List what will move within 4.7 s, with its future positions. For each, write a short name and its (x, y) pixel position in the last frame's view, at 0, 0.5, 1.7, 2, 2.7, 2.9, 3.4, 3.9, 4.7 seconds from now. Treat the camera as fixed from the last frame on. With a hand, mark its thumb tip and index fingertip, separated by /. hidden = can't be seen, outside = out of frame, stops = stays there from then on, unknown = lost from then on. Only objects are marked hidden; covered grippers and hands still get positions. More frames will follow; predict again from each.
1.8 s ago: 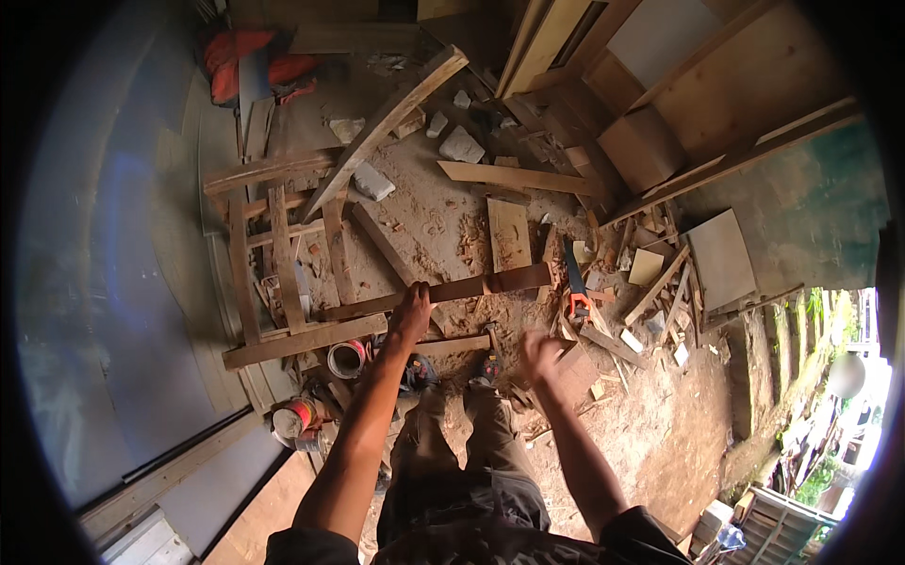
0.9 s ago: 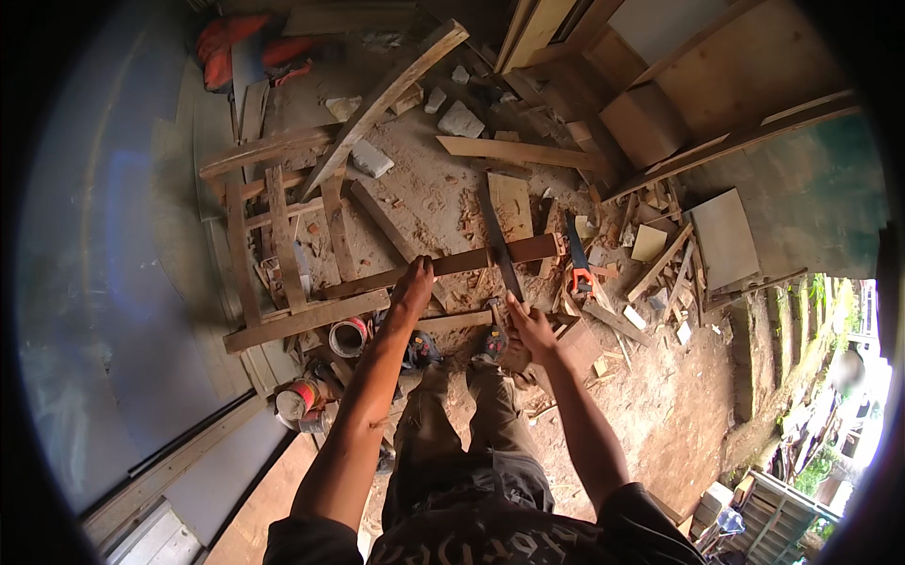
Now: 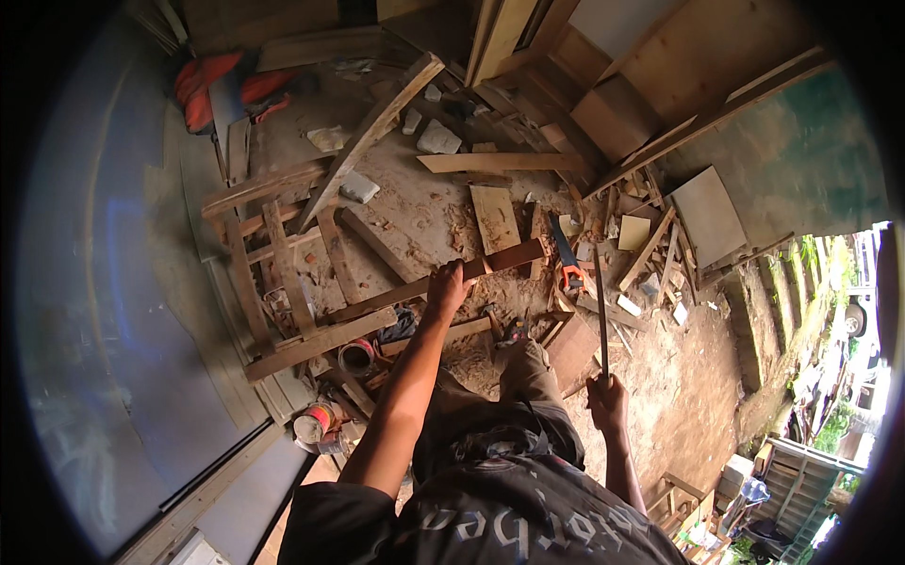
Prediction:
long notched wooden beam: (438, 282) (452, 274) (448, 292) (444, 288) (444, 288) (447, 288) (459, 288) (495, 265) (487, 258)
machete with wooden handle: (602, 322) (583, 276) (549, 279) (545, 286) (548, 279) (543, 276) (541, 272) (590, 262) (583, 283)
left hand: (470, 279)/(457, 267) (500, 271)/(482, 258) (457, 299)/(454, 287) (463, 296)/(455, 290) (470, 297)/(456, 293) (475, 298)/(460, 291) (480, 304)/(472, 284) (519, 272)/(517, 255) (522, 251)/(516, 242)
right hand: (589, 379)/(594, 385) (594, 328)/(600, 334) (562, 318)/(571, 323) (562, 325)/(572, 329) (561, 314)/(569, 320) (559, 317)/(567, 322) (558, 310)/(563, 320) (591, 298)/(597, 308) (577, 318)/(578, 326)

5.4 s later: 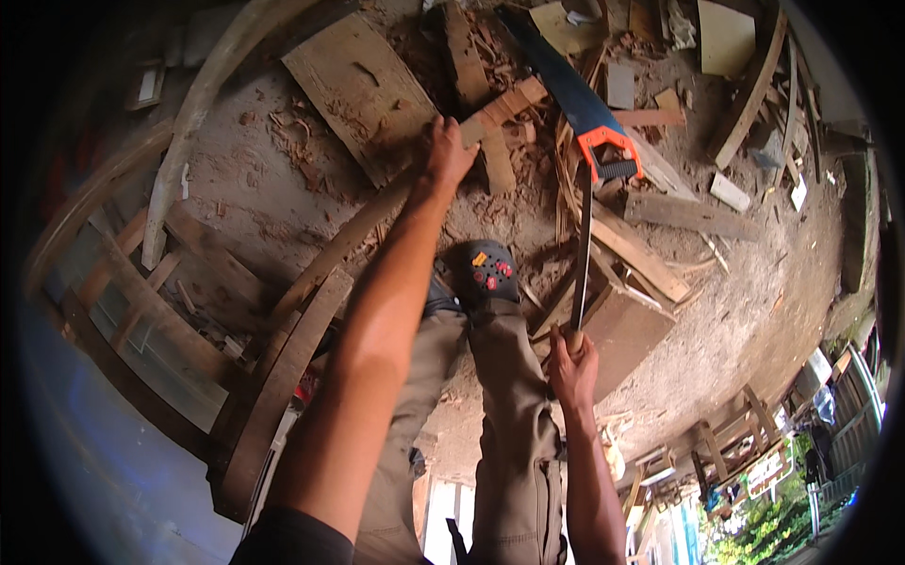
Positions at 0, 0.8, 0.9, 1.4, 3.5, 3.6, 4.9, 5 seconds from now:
machete with wooden handle: (583, 261) (641, 124) (632, 115) (611, 86) stops
left hand: (479, 146)/(451, 117) (456, 188)/(430, 153) (460, 186)/(432, 154) (463, 172)/(440, 149) (275, 237)/(253, 219) (269, 233)/(250, 216) (359, 180)/(322, 150) (389, 175)/(348, 143)
right hand: (556, 331)/(556, 345) (630, 181)/(645, 186) (625, 164)/(643, 172) (578, 129)/(580, 105) (382, 106)/(384, 98) (377, 106)/(379, 99) (751, 104)/(745, 107) (717, 134)/(715, 139)

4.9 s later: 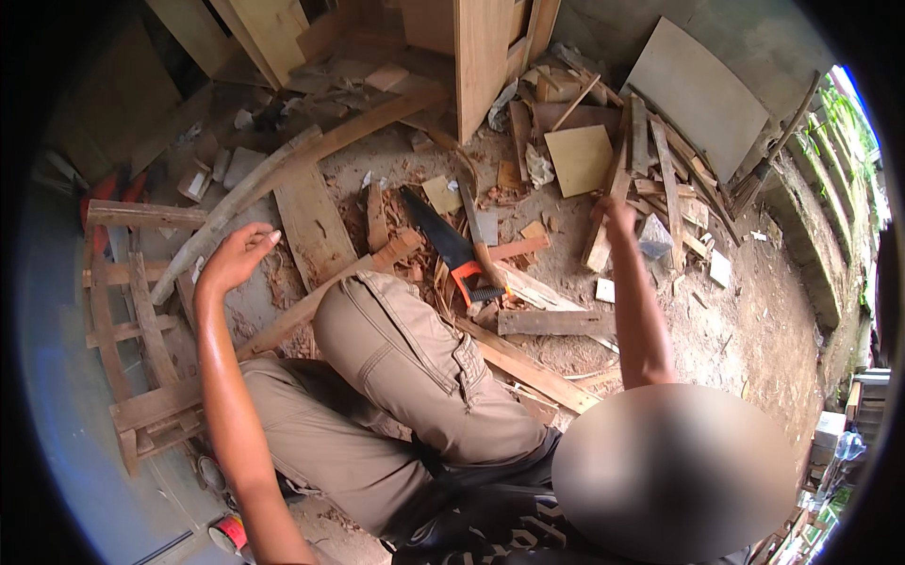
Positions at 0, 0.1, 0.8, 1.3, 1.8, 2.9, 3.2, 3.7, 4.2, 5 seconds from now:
long notched wooden beam: (318, 297) (318, 297) (318, 297) (318, 297) (318, 297) (335, 327) (334, 330) (323, 327) (316, 321) (317, 332)
short thick wooden block: (376, 220) (376, 220) (376, 220) (376, 220) (376, 220) (376, 220) (376, 220) (374, 236) (335, 225) (337, 237)
left hand: (276, 236)/(271, 231) (287, 237)/(282, 231) (276, 267)/(272, 256) (281, 272)/(275, 261) (289, 287)/(282, 280) (373, 298)/(354, 300) (365, 301)/(350, 301) (340, 306)/(327, 301) (317, 307)/(311, 296) (353, 307)/(345, 298)
right hand: (607, 196)/(603, 201) (588, 240)/(590, 246) (530, 309)/(541, 292) (508, 260)/(512, 265) (515, 227)/(523, 234) (542, 182)/(571, 177) (494, 188)/(503, 177) (392, 284)/(402, 248) (353, 273)/(368, 236) (419, 219)/(416, 232)

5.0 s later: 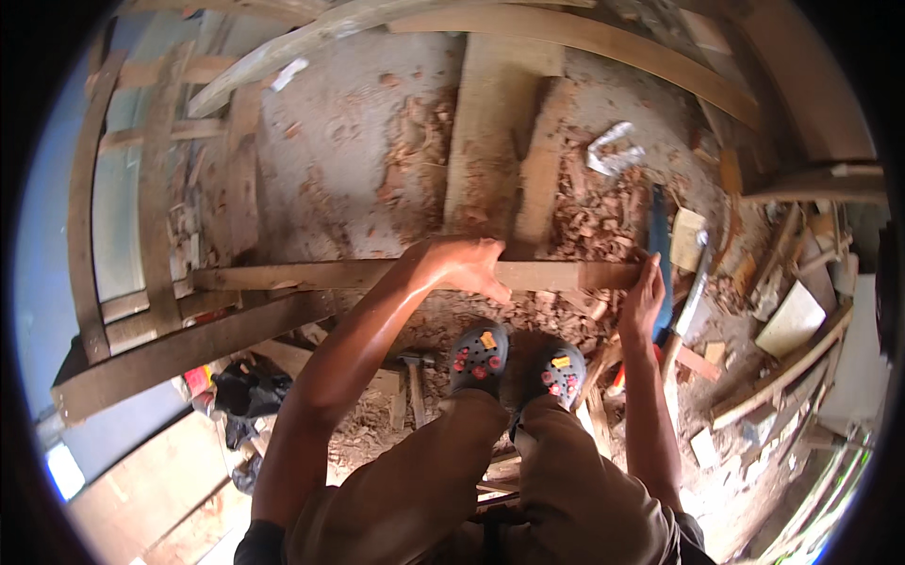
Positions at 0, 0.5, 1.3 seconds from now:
long notched wooden beam: (417, 275) (398, 253) (419, 253)
left hand: (497, 302)/(486, 263) (459, 277)/(448, 235) (474, 264)/(454, 214)
right hand: (654, 257)/(629, 253) (612, 227)/(599, 225) (608, 373)/(633, 354)

